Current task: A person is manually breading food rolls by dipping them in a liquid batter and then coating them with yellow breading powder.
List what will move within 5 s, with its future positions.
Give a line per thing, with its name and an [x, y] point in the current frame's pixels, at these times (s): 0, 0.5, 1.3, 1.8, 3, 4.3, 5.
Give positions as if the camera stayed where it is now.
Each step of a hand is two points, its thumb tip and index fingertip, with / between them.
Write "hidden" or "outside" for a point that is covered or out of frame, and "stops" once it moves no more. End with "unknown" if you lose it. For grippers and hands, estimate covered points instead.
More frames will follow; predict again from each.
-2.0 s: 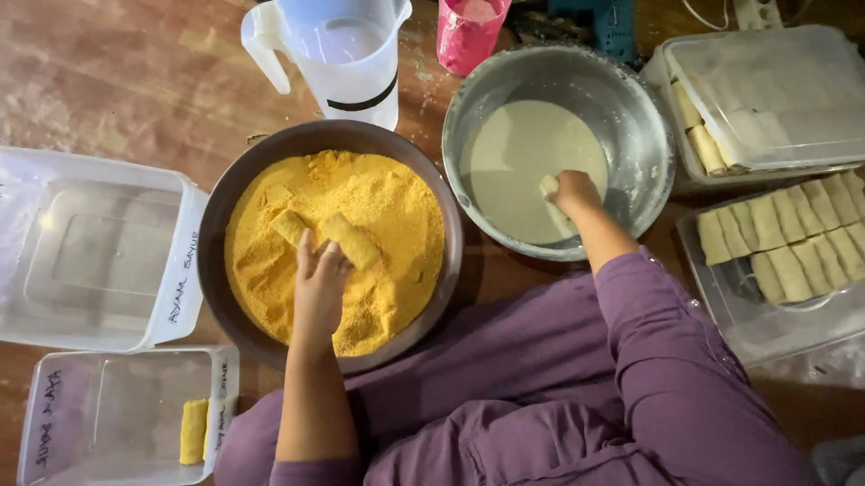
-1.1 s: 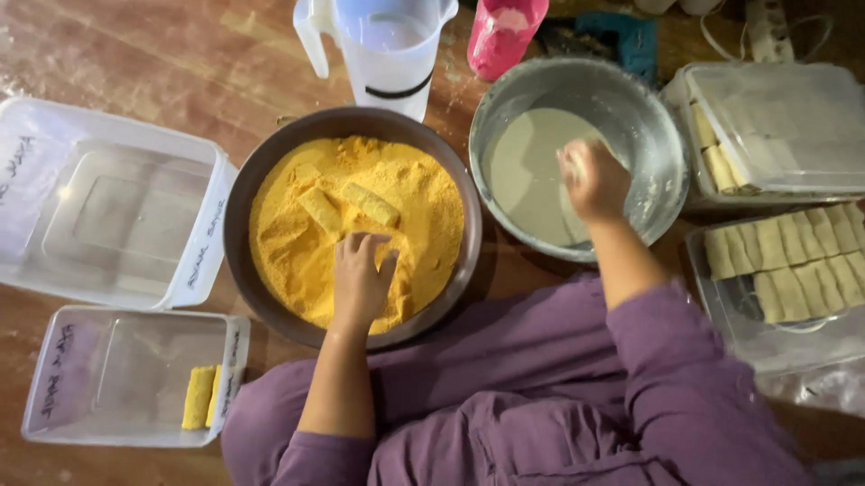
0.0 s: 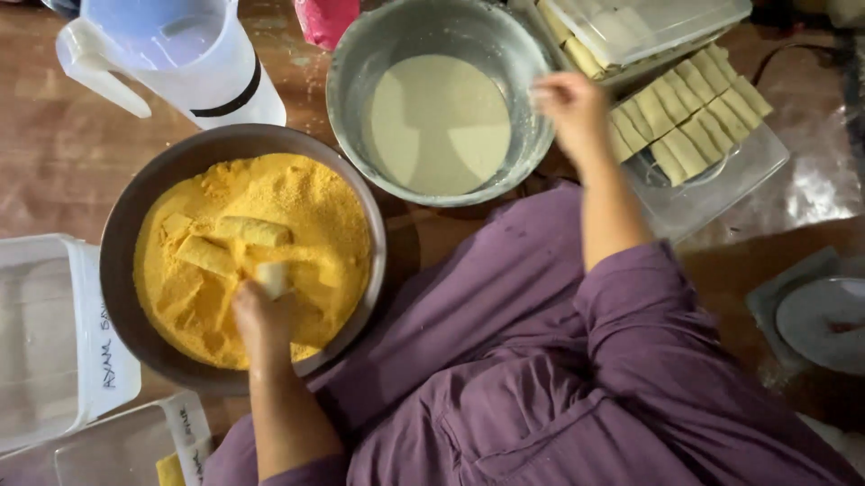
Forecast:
food roll: [272, 279] [288, 291] [268, 284] [196, 260] [215, 265] stops
food roll: hidden hidden [471, 139] [442, 135] [328, 271] [283, 286] [225, 302]
food roll: hidden hidden hidden hidden hidden [646, 104] [451, 152]
left hand: [311, 311]/[277, 291] [257, 288]/[252, 276] [275, 277]/[270, 286] [217, 264]/[179, 261] [279, 287]/[276, 308] [303, 293]/[278, 307] [233, 301]/[228, 298]
right hand: [534, 101]/[536, 95] [607, 137]/[616, 129] [461, 131]/[465, 114] [421, 119]/[413, 126] [326, 276]/[308, 258] [632, 112]/[646, 99] [441, 150]/[445, 139]

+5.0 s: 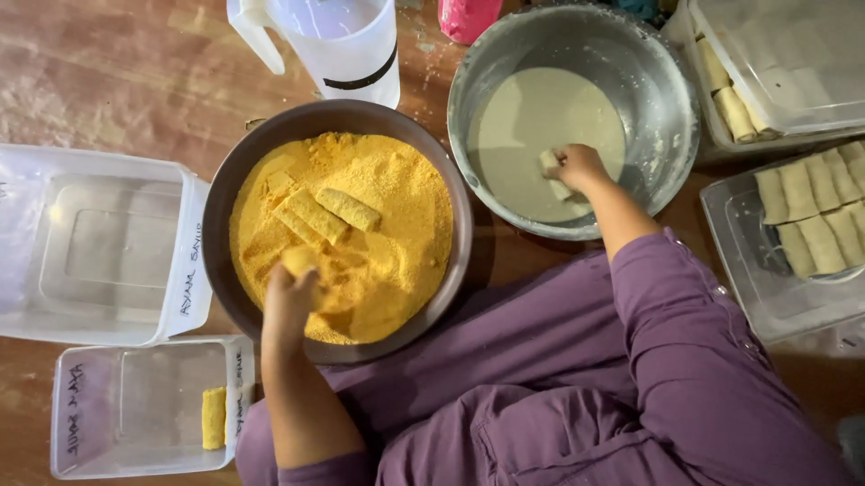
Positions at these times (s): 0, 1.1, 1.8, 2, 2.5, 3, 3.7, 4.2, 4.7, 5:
food roll: [301, 265] [287, 247] stops
food roll: [556, 174] [550, 144] [402, 262] [353, 258] [359, 259] [366, 261] [283, 237] [291, 235] stops
food roll: hidden hidden hidden hidden hidden hidden [536, 158] [574, 166] [388, 293] [371, 261]
left hand: [316, 270]/[310, 265] [366, 286]/[352, 274] [399, 278]/[377, 268] [380, 278]/[347, 263] [358, 268]/[362, 263] [378, 277]/[365, 289] [295, 242]/[248, 239] [412, 288]/[406, 263] [363, 256]/[369, 270] [393, 275]/[364, 256]
right hand: [546, 170]/[553, 159] [538, 173]/[543, 127] [529, 190]/[529, 178] [721, 169]/[730, 157] [781, 189]/[787, 198] unknown

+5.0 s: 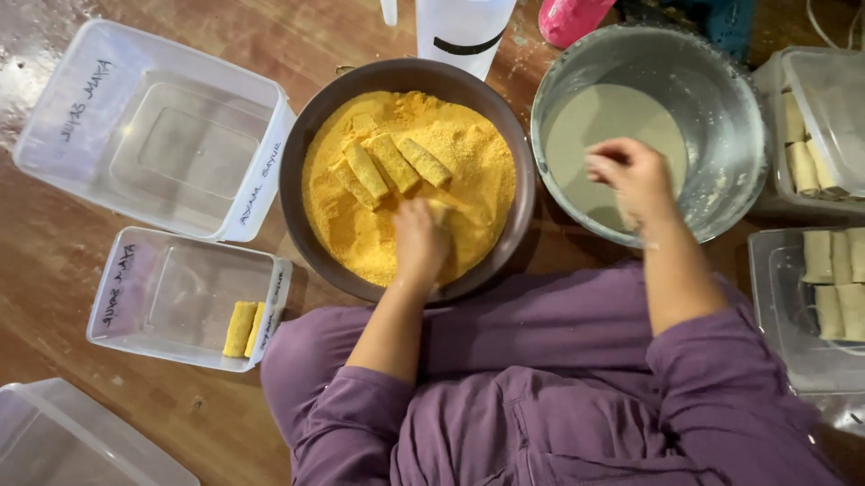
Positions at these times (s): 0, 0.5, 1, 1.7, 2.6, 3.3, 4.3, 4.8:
food roll: [354, 185] [354, 185] [354, 185] [354, 185] [354, 185] [354, 185] [342, 194] [292, 211]
food roll: [437, 213] [436, 213] [436, 213] [448, 212] [209, 323] [215, 331] stops
left hand: [447, 235]/[427, 210] [415, 197]/[417, 191] [452, 235]/[435, 230] [452, 222]/[447, 197] [207, 320]/[201, 308] [299, 180]/[299, 184] [355, 205]/[314, 184] [296, 222]/[286, 205]
right hand: [589, 163]/[593, 152] [630, 167]/[635, 162] [620, 174]/[624, 169] [617, 179]/[621, 173] [624, 181]/[627, 178] [611, 184]/[612, 181] stops

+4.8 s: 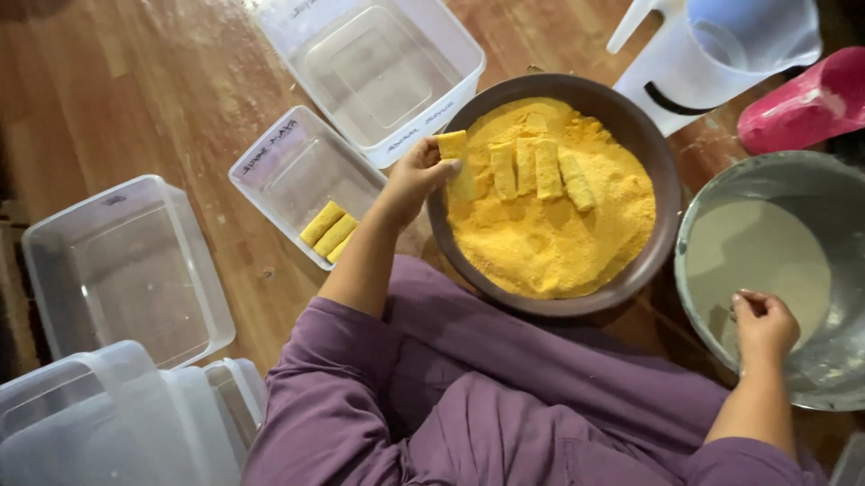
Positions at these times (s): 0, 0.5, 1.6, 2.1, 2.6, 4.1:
food roll: [503, 171] [503, 171] [503, 171] [503, 171] [503, 171] [299, 156]
food roll: [454, 159] [507, 227] [523, 214] [322, 181] [311, 207] [306, 214]
left hand: [459, 170]/[457, 151] [484, 195]/[468, 188] [518, 224]/[526, 191] [331, 183]/[321, 169] [322, 207]/[312, 196] [310, 169]/[299, 147]
right hand: [737, 296]/[741, 296] [731, 295]/[733, 294] [721, 295]/[723, 290] stops

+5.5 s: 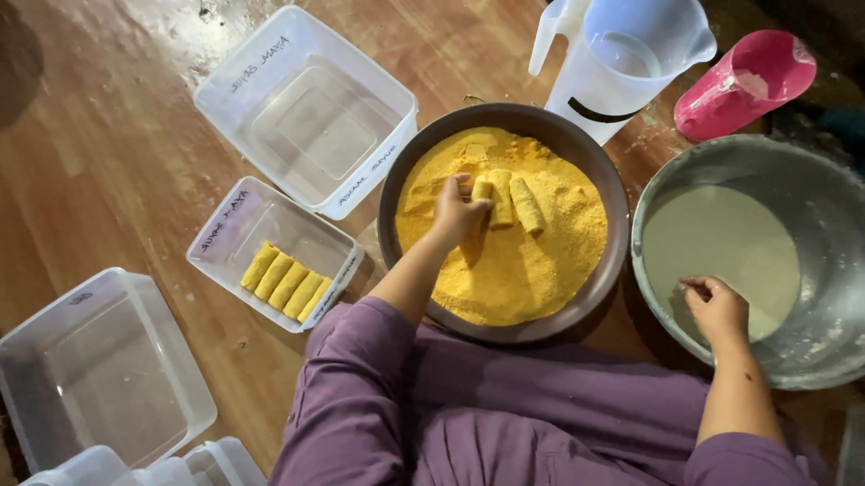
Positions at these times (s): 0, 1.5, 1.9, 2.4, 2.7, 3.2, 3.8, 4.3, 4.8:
breaded roll: [527, 205] [527, 205] [527, 205] [527, 205] [527, 205] [527, 205] [527, 205] [532, 223] [532, 253]
breaded roll: [500, 198] [500, 198] [501, 198] [477, 224] [308, 212] hidden hidden [238, 252] [238, 252]
food roll: [481, 197] [233, 272] [249, 262] stops
left hand: [488, 200]/[469, 181] [265, 230]/[248, 210] [504, 187]/[485, 187] [471, 226]/[461, 185] [298, 209]/[294, 192] [228, 239]/[229, 229] [252, 246]/[249, 232] [556, 214]/[513, 203] [531, 275]/[532, 241]
right hand: [688, 290]/[683, 285] [686, 294]/[690, 290] [684, 295]/[682, 291] [682, 297]/[682, 291] [695, 298]/[698, 297] [689, 297]/[693, 297] [680, 298]/[687, 293] [684, 301]/[684, 293] [675, 303]/[678, 296]

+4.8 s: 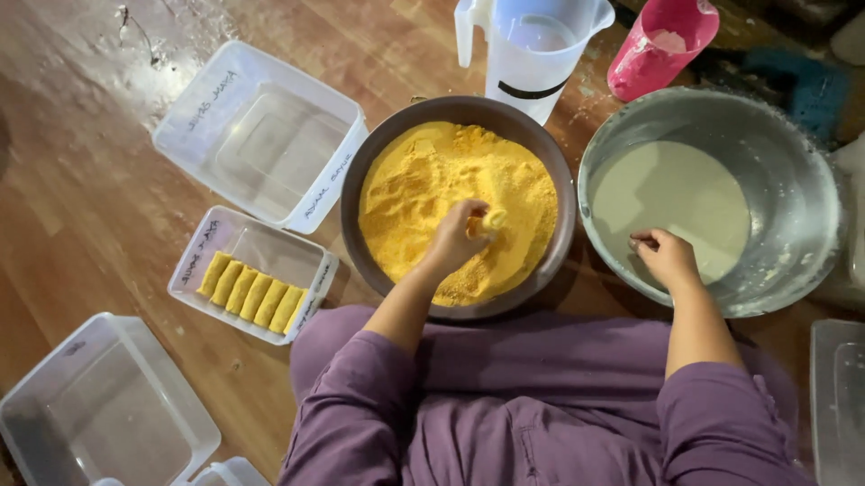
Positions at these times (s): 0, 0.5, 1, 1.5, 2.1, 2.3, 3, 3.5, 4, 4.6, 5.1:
breaded roll: [492, 223] [405, 205] [300, 265] [317, 261] hidden hidden hidden [327, 280] stops
pale unbreaded roll: hidden hidden hidden hidden hidden hidden outside [694, 252] [691, 208] [694, 224] [484, 249]
left hand: [489, 240]/[485, 208] [399, 216]/[391, 197] [301, 265]/[290, 252] [319, 270]/[310, 256] [370, 287]/[374, 260] unknown
right hand: [634, 247]/[636, 241] [641, 246]/[644, 245] [641, 249]/[644, 246] [634, 248]/[635, 247] [699, 231]/[706, 225] [849, 254]/[857, 249] outside [697, 245]/[713, 237] [690, 195]/[667, 200] [685, 221]/[704, 215] [495, 236]/[492, 231]

